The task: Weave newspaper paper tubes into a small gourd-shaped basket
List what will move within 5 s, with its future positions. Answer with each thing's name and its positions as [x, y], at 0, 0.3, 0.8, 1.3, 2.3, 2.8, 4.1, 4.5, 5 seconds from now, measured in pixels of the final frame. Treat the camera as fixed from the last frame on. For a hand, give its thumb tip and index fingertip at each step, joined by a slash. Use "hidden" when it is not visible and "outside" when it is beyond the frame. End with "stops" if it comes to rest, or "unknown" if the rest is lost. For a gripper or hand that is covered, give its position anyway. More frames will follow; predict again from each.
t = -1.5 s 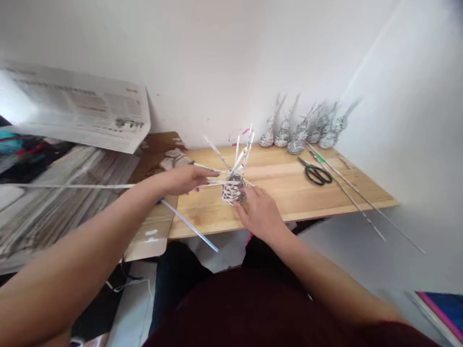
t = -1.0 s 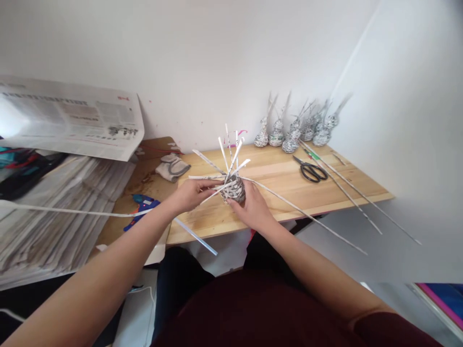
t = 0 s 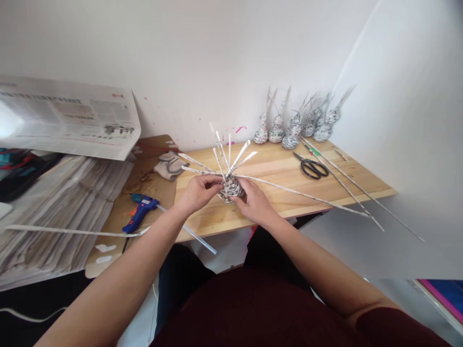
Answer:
woven newspaper basket with long spokes: [231, 188] [229, 187] [229, 187] [231, 187] [232, 187] [232, 190] [238, 194] stops
left hand: [224, 186]/[227, 182] [225, 185]/[225, 181] [224, 186]/[226, 178] [224, 183]/[226, 180] [229, 181]/[226, 175] [228, 182]/[226, 183] [232, 191]/[230, 188] [233, 191]/[232, 190] [236, 191]/[234, 190]
right hand: [232, 197]/[230, 177] [235, 196]/[230, 184] [231, 176]/[230, 178] [233, 174]/[234, 171] [237, 171]/[230, 173] [241, 179]/[239, 176] [239, 200]/[239, 189] [238, 200]/[238, 190] [240, 201]/[243, 186]

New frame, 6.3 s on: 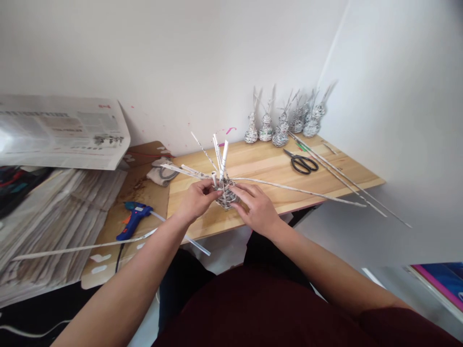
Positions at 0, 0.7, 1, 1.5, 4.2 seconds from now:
woven newspaper basket with long spokes: [226, 193] [212, 192] [214, 192] [215, 193] [210, 189]
left hand: [223, 192]/[223, 188] [211, 188]/[211, 184] [211, 190]/[213, 186] [210, 189]/[212, 186] [206, 185]/[213, 182]
right hand: [234, 203]/[229, 188] [216, 228]/[214, 230] [217, 226]/[217, 226] [220, 203]/[221, 186] [102, 250]/[102, 253]

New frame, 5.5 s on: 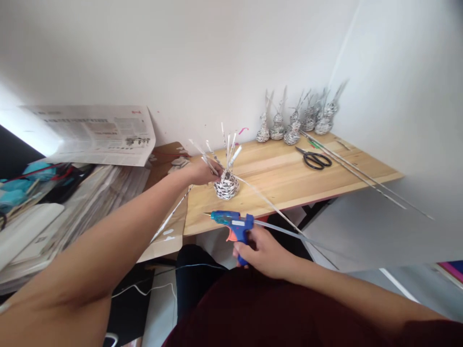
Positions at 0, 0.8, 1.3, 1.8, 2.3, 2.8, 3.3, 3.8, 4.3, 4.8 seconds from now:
blue hot glue gun: [234, 227] [258, 184] [255, 187] [255, 188] [255, 188] [262, 176] [233, 161] [248, 166] [246, 168] [255, 170]
left hand: [218, 181]/[220, 182] [224, 188]/[222, 185] [223, 189]/[221, 188] [224, 190]/[223, 187] [223, 188]/[222, 191] [224, 188]/[224, 187] stops
right hand: [234, 244]/[234, 241] [253, 192]/[257, 200] [252, 197]/[264, 207] [252, 198]/[266, 208] [252, 198]/[267, 207] [253, 185]/[254, 192] [225, 177]/[229, 172] [235, 181]/[238, 182] [234, 183]/[234, 182] [251, 178]/[257, 187]

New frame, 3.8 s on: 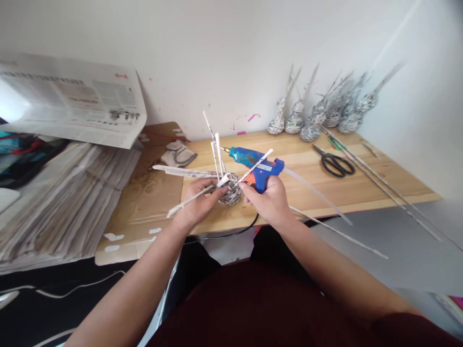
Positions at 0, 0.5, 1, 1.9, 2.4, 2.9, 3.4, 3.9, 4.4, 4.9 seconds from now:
blue hot glue gun: [259, 166] [256, 169] [268, 173] [264, 181] [265, 183] [265, 184] [258, 155] [237, 153] [235, 154] [267, 164]
right hand: [240, 182]/[244, 183] [239, 185]/[239, 183] [262, 183]/[266, 193] [260, 191]/[276, 203] [261, 193]/[274, 204] [261, 195]/[272, 206] [236, 176]/[241, 167] [224, 173]/[228, 166] [222, 170]/[227, 166] [246, 181]/[248, 183]

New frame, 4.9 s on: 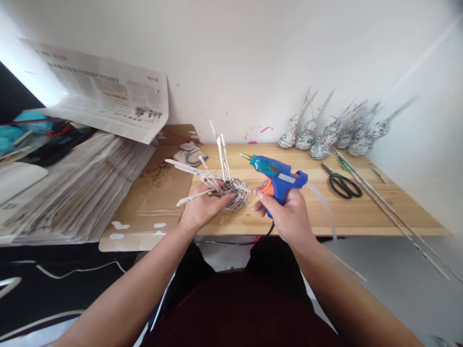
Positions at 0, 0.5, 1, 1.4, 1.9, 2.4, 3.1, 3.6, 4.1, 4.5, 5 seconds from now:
blue hot glue gun: [279, 176] [273, 203] [269, 201] [270, 201] [271, 201] [269, 199] [268, 200] [268, 200] [278, 203] [276, 194] [280, 197]
right hand: [256, 189]/[258, 191] [264, 213]/[263, 218] [262, 211]/[261, 217] [264, 210]/[263, 216] [264, 210]/[263, 215] [263, 209]/[262, 217] [261, 208]/[259, 216] [261, 209]/[259, 215] [268, 209]/[264, 213] [267, 197]/[259, 197] [273, 199]/[265, 202]

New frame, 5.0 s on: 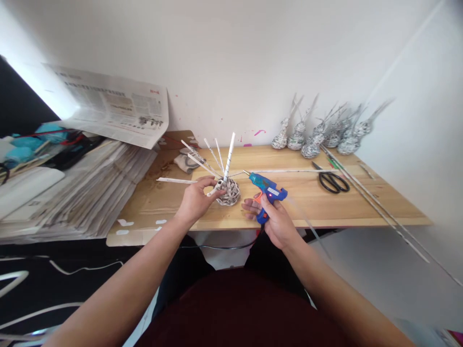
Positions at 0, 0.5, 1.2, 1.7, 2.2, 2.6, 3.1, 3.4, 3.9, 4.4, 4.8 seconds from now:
woven newspaper basket with long spokes: [227, 191] [226, 190] [180, 170] [143, 200] [194, 208] [239, 203] [240, 207] stops
blue hot glue gun: [268, 191] [270, 203] [238, 200] [205, 197] [168, 195] stops
left hand: [225, 190]/[220, 187] [220, 189]/[215, 188] [169, 164]/[162, 164] [131, 191]/[126, 189] [181, 202]/[175, 201] [230, 204]/[228, 202] [232, 205]/[230, 201] [234, 208]/[230, 200] [232, 198]/[228, 200] [231, 204]/[229, 196] [230, 223]/[240, 219]
right hand: [261, 193]/[256, 198] [264, 207]/[260, 212] [233, 205]/[232, 209] unknown

